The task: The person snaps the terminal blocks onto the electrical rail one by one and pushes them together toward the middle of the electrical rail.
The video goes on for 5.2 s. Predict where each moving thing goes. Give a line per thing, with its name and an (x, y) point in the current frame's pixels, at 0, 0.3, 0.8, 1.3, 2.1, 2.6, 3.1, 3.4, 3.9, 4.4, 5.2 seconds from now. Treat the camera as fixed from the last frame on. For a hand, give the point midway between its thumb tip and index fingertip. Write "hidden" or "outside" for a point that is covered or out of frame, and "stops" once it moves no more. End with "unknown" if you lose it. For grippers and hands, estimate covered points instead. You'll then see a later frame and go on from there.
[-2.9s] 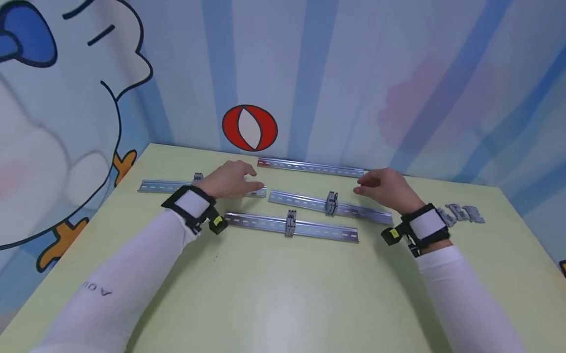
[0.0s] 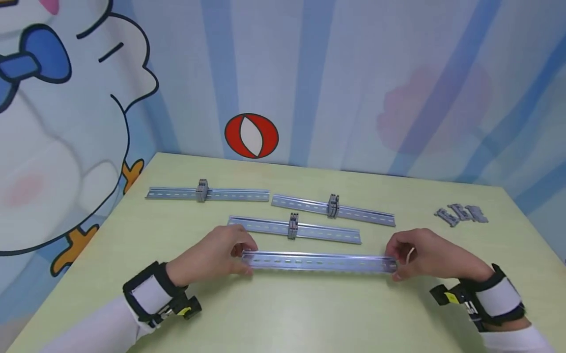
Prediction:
gray terminal block: (447, 217) (447, 217) (447, 217) (446, 216) (446, 215) (444, 215) (443, 218) (443, 221) (434, 227) (409, 239) (385, 256)
left hand: (257, 257) (258, 258) (259, 255) (273, 281) unknown
right hand: (382, 262) (376, 262) (373, 260) (397, 218) (435, 208) (433, 213) (430, 214) (428, 218) (418, 219) (394, 231) (373, 250)

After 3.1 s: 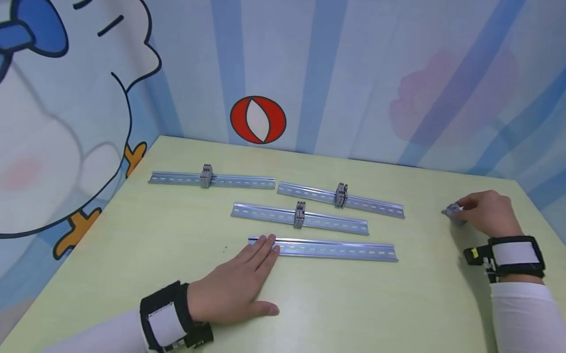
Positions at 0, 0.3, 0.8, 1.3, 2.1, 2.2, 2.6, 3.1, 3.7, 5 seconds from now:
gray terminal block: (454, 212) (454, 215) (445, 221) (421, 232) (395, 249) (394, 250) (393, 250) (392, 249) (392, 248) (366, 246)
right hand: (440, 208) (437, 211) (428, 213) (403, 224) (381, 243) (381, 243) (380, 242) (378, 240) (382, 238) (358, 237)

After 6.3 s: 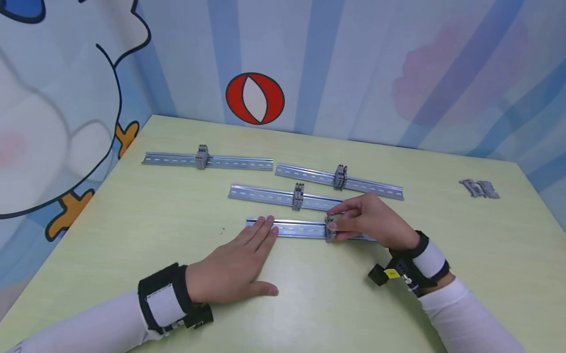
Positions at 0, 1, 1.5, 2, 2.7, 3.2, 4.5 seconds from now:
gray terminal block: (331, 227) (319, 227) stops
gray terminal block: (472, 187) (472, 187) (472, 187) (471, 192) (469, 196) (456, 202) (437, 205)
right hand: (324, 217) (315, 218) (354, 193) (436, 181) (454, 196) (443, 199) (422, 198)

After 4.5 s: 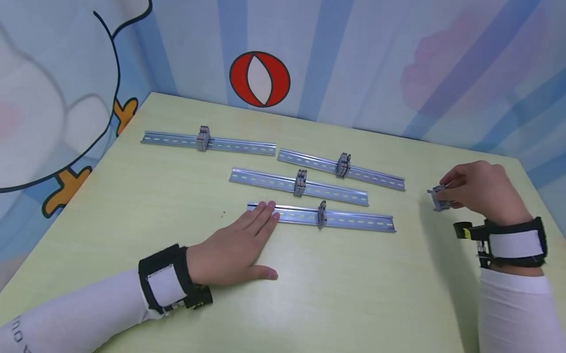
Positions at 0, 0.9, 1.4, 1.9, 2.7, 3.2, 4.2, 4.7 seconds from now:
gray terminal block: (440, 198) (395, 222) (391, 222) (389, 222) (389, 222) (388, 221) (374, 219) (362, 218)
right hand: (424, 191) (386, 214) (381, 216) (380, 215) (376, 213) (381, 214) (368, 212) (357, 212)

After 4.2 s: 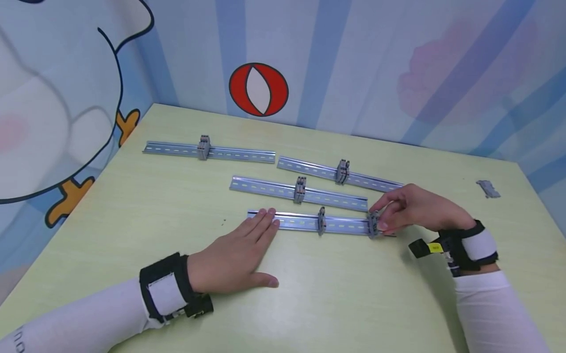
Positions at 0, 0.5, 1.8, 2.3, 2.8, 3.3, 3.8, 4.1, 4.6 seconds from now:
gray terminal block: (374, 225) (362, 223) (330, 221) (326, 221) stops
right hand: (368, 218) (357, 217) (327, 212) (323, 212) (321, 212) (370, 185) (426, 176) (443, 178) (475, 182)

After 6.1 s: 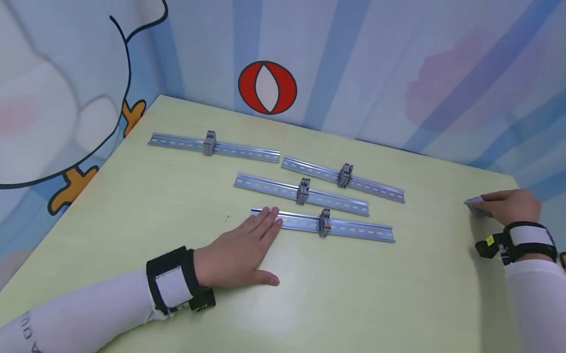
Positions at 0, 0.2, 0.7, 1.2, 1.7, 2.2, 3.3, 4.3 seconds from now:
gray terminal block: (477, 205) (474, 208) (471, 218) (453, 227) (442, 231) (433, 230) (398, 235) (394, 234)
right hand: (463, 198) (461, 200) (455, 210) (435, 217) (424, 221) (417, 222) (385, 227) (384, 222)

